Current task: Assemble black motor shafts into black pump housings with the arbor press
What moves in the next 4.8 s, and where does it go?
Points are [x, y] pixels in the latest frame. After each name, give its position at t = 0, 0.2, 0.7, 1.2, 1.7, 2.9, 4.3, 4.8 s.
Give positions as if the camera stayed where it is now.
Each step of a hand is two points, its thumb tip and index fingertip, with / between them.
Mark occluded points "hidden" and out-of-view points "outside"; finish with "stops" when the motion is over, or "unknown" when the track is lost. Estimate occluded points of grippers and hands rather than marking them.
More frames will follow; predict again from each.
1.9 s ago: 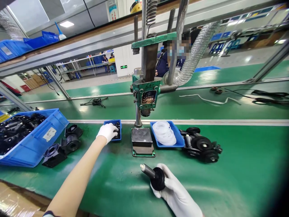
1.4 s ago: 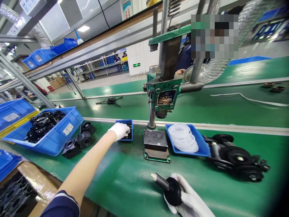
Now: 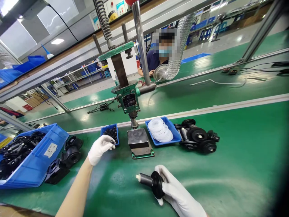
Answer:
black motor shaft with impeller: [152, 182] [148, 186] [145, 190] [139, 186] [139, 184] [151, 177] [141, 168] [148, 168]
small black bushing cap: [112, 143] [122, 153] [122, 157] [122, 162] [122, 168] [110, 169] [125, 165] [134, 163]
left hand: [114, 143]/[113, 142] [123, 156]/[124, 153] [140, 168]/[139, 162] [137, 174]/[132, 166] [121, 169]/[124, 165] [107, 170]/[111, 166] [127, 175]/[122, 152] [125, 171]/[120, 145]
right hand: [158, 181]/[157, 178] [154, 193]/[154, 181] [152, 202]/[140, 166] [147, 192]/[136, 160] [150, 193]/[138, 160] [159, 185]/[154, 166] [146, 173]/[148, 167] [150, 169]/[151, 164]

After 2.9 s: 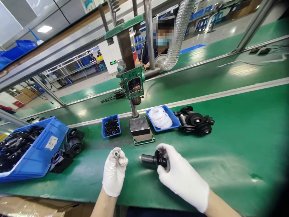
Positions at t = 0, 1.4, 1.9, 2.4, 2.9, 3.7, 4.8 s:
black motor shaft with impeller: [154, 159] [145, 152] [152, 152] [149, 148] [151, 150] [161, 170] [155, 168]
small black bushing cap: [116, 154] [130, 150] [138, 149] [136, 147] [138, 147] [144, 166] hidden
black pump housing: [75, 135] [75, 135] [75, 135] [77, 137] [116, 164] [129, 169] [138, 174]
left hand: [114, 155]/[116, 152] [133, 158]/[127, 139] [130, 156]/[124, 133] [82, 127]/[78, 125] [115, 168]/[117, 151] [114, 156]/[121, 152] [132, 151]/[139, 153]
right hand: [162, 165]/[156, 149] [151, 156]/[152, 150] [153, 152]/[154, 148] [153, 151]/[154, 145] [155, 152]/[159, 146] [168, 177]/[175, 170] [170, 186]/[158, 189]

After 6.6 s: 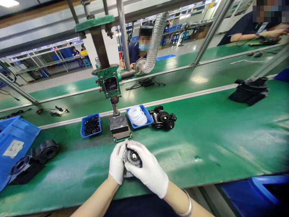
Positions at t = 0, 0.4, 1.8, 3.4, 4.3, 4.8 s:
black motor shaft with impeller: [134, 157] [132, 157] [132, 156] [133, 155] [133, 150] [139, 149]
black pump housing: [131, 163] [131, 162] [132, 161] [134, 161] [133, 154] [138, 149]
left hand: [126, 145]/[129, 144] [138, 187]/[119, 142] [136, 172]/[119, 142] [137, 170]/[121, 142] unknown
right hand: [128, 163]/[126, 147] [132, 168]/[128, 145] [131, 170]/[124, 146] [159, 161]/[149, 158] [128, 165]/[131, 150] [135, 147]/[142, 147]

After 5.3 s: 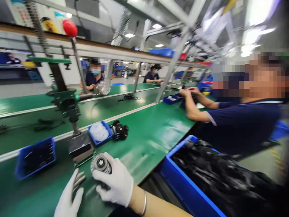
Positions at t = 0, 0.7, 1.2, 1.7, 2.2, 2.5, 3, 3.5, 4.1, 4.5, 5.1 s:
black motor shaft with impeller: [101, 163] [100, 164] [98, 167] [93, 169] [92, 169] [92, 169] [93, 168] [92, 168] [90, 167] [90, 167] [92, 163]
black pump housing: [102, 169] [101, 168] [99, 170] [93, 173] [93, 173] [93, 173] [93, 172] [93, 172] [91, 174] [91, 174] [92, 167]
translucent white sealing ring: hidden hidden hidden hidden hidden hidden hidden [98, 123] [90, 166] [92, 169] hidden
left hand: [82, 185]/[77, 170] [105, 176]/[90, 154] [101, 181]/[87, 155] [94, 186]/[84, 159] [96, 181]/[83, 159] [95, 182]/[83, 159] [94, 183]/[84, 160] [95, 180]/[83, 159] [85, 173]/[87, 167] [81, 177]/[85, 176] [97, 179]/[82, 152]
right hand: [99, 191]/[94, 177] [115, 149]/[111, 146] [106, 134]/[104, 131] [101, 128]/[101, 127] [102, 129]/[102, 129] [98, 126]/[99, 126] [98, 125]/[100, 125] [95, 126]/[99, 125] [93, 162]/[93, 163] [97, 187]/[96, 167] [98, 156]/[93, 147]

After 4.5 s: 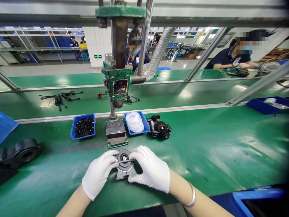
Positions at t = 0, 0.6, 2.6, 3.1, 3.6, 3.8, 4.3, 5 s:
black pump housing: [125, 167] [127, 160] hidden hidden [123, 163] [123, 163] [125, 164] [123, 167]
black pump cover with nozzle: hidden hidden hidden hidden [172, 152] [167, 155] [155, 164] [129, 156]
left hand: [114, 163]/[118, 163] [129, 172]/[117, 138] unknown
right hand: [129, 181]/[130, 161] [135, 152]/[130, 139] outside outside [161, 167]/[160, 151] [148, 169]/[149, 149] [153, 166]/[150, 150] [129, 155]/[127, 144]

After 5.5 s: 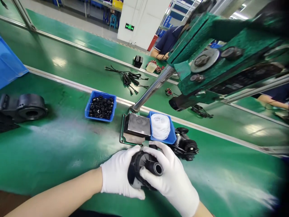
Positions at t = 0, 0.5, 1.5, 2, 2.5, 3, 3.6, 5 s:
black pump housing: [135, 174] [134, 175] [146, 154] [151, 127] [153, 124] [153, 121] [140, 165] [122, 167]
black pump cover with nozzle: [147, 167] [147, 168] [149, 137] [155, 117] [157, 115] [157, 113] [143, 155] [126, 159]
left hand: [144, 201]/[145, 148] [143, 199]/[140, 142] [145, 162]/[152, 128] [154, 134]/[155, 104] [156, 134]/[154, 103] [157, 135]/[154, 103] [139, 176]/[149, 142] [110, 177]/[124, 144]

